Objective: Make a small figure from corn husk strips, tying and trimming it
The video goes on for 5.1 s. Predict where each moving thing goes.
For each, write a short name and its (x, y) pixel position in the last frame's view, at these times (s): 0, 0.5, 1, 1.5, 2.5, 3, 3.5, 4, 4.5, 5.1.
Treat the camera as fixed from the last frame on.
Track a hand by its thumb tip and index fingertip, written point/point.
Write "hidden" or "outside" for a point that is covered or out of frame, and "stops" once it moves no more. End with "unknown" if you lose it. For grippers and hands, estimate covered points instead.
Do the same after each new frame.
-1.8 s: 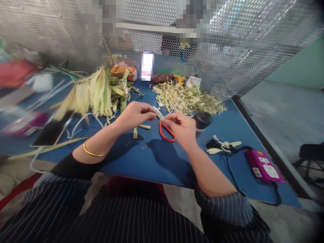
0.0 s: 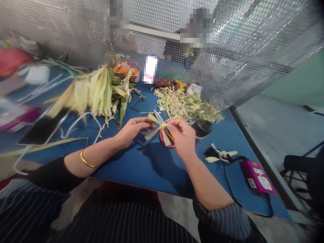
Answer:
cross-shaped corn husk figure: (161, 126) (157, 129) (155, 130) (155, 133) (143, 118) (139, 122) stops
small folded corn husk piece: (165, 125) (168, 123) (159, 130) (156, 134) (165, 126) (161, 128) (156, 124) (153, 121) (150, 121) (144, 112)
left hand: (151, 125)/(156, 124) (157, 129)/(159, 127) (156, 131)/(159, 128) (158, 132)/(159, 134) (141, 118)/(144, 118) (160, 130)/(163, 125) (157, 127)/(157, 125) (156, 124)/(155, 123) (150, 119)/(150, 117) (143, 114)/(146, 112)
right hand: (169, 125)/(168, 127) (170, 124)/(170, 127) (162, 129)/(162, 131) (157, 133)/(160, 135) (167, 125)/(168, 128) (162, 127)/(160, 127) (158, 128)/(157, 127) (163, 132)/(161, 126) (172, 136)/(173, 125) (160, 140)/(162, 122)

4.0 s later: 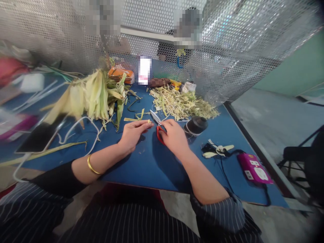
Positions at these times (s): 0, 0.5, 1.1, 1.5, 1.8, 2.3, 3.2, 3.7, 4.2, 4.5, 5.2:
red and yellow scissors: (161, 127) (166, 129) (160, 129) (160, 128) (160, 129) (160, 130) (166, 129) (166, 135) stops
cross-shaped corn husk figure: (140, 119) (140, 119) (140, 119) (140, 119) (140, 119) (140, 119) (140, 119) (140, 119) (140, 119) (139, 120) (150, 124)
small folded corn husk piece: (149, 122) (147, 121) (140, 113) (140, 114) (139, 114) (138, 115) (148, 121) (152, 126) (154, 128) (164, 122) (160, 126)
left hand: (152, 123)/(151, 122) (146, 120)/(146, 118) (139, 115)/(142, 113) (138, 116)/(142, 115) (138, 117)/(142, 115) (139, 117)/(142, 115) (149, 121)/(149, 122) (154, 127)/(153, 128) (154, 127)/(154, 131) (142, 116)/(141, 115) (150, 126)/(149, 127)
right hand: (160, 131)/(158, 126) (170, 134)/(170, 124) (157, 139)/(159, 122) (156, 139)/(158, 123) (156, 140)/(158, 123) (158, 136)/(157, 125) (169, 131)/(173, 128) (153, 129)/(155, 128) (155, 129)/(157, 130) (165, 123)/(166, 124) (161, 128)/(163, 129)

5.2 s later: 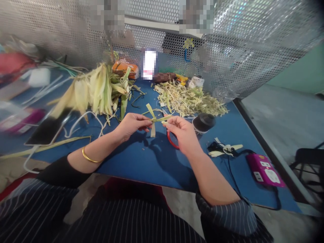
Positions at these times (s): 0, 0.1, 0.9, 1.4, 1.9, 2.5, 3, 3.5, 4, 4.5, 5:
cross-shaped corn husk figure: (154, 120) (156, 123) (155, 130) (157, 131) (155, 126) (158, 130) (159, 128) (159, 128) (158, 132) (158, 131) (156, 131)
small folded corn husk piece: (164, 122) (162, 123) (157, 130) hidden hidden hidden hidden hidden hidden hidden hidden
left hand: (154, 122)/(152, 124) (156, 126)/(155, 128) (158, 127)/(158, 129) (161, 131)/(162, 132) (157, 124)/(158, 126) (158, 137)/(158, 140) (155, 120)/(158, 124) (161, 131)/(161, 129) (161, 129)/(160, 128) (160, 127)/(159, 127) (160, 128)/(157, 128)
right hand: (166, 124)/(168, 125) (165, 124)/(168, 126) (160, 131)/(162, 131) (159, 133)/(162, 134) (164, 131)/(158, 128) (158, 132)/(162, 135) (164, 125)/(165, 121) (163, 127)/(165, 126) (164, 126)/(166, 127) (165, 126)/(164, 126) (160, 131)/(159, 130)

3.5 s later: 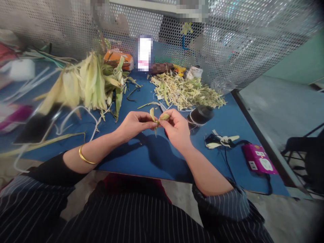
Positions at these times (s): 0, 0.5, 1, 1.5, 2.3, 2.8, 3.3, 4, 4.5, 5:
cross-shaped corn husk figure: (156, 122) (156, 125) (155, 124) (153, 125) (154, 126) (156, 128) (151, 124) (154, 127) stops
left hand: (159, 125)/(158, 123) (158, 122)/(157, 122) (157, 120)/(156, 120) (157, 122)/(154, 121) (157, 123)/(155, 123) (160, 128)/(158, 126) (155, 122)/(152, 122) (158, 129)/(157, 126) (160, 130)/(158, 126) (157, 131)/(156, 130)
right hand: (160, 120)/(162, 119) (161, 120)/(163, 120) (162, 120)/(161, 119) (157, 124)/(156, 124) (158, 124)/(157, 125) (160, 125)/(161, 129) (160, 125)/(153, 120) (159, 126)/(160, 130) stops

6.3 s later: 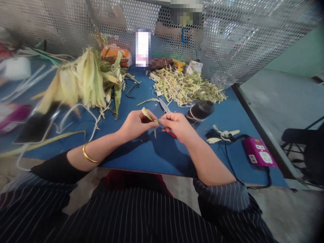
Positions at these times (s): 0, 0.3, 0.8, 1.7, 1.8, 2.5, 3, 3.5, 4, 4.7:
cross-shaped corn husk figure: (154, 122) (153, 124) (154, 124) (144, 113) (144, 114) (146, 115) stops
black thread spool: (200, 111) (200, 111) (200, 111) (208, 106) (209, 109) (209, 108) (206, 109) stops
left hand: (160, 125)/(157, 122) (158, 126)/(158, 125) (158, 125)/(157, 126) (150, 112)/(148, 115) stops
right hand: (158, 121)/(161, 125) (157, 122)/(160, 125) (156, 120)/(162, 124) (207, 111)/(211, 97) (212, 115)/(210, 98) (210, 114)/(210, 98) (202, 101)/(216, 107) (222, 107)/(226, 106) (203, 122)/(202, 125) (201, 131)/(202, 137)

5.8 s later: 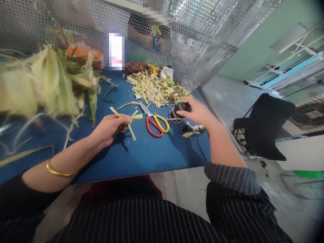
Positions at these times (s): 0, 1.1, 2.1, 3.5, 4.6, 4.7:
black thread spool: (180, 111) (178, 104) stops
right hand: (180, 113)/(183, 100) (174, 120)/(172, 118) (184, 111)/(185, 112) (183, 119)/(183, 120) (169, 114)/(170, 115) (170, 114)/(170, 115)

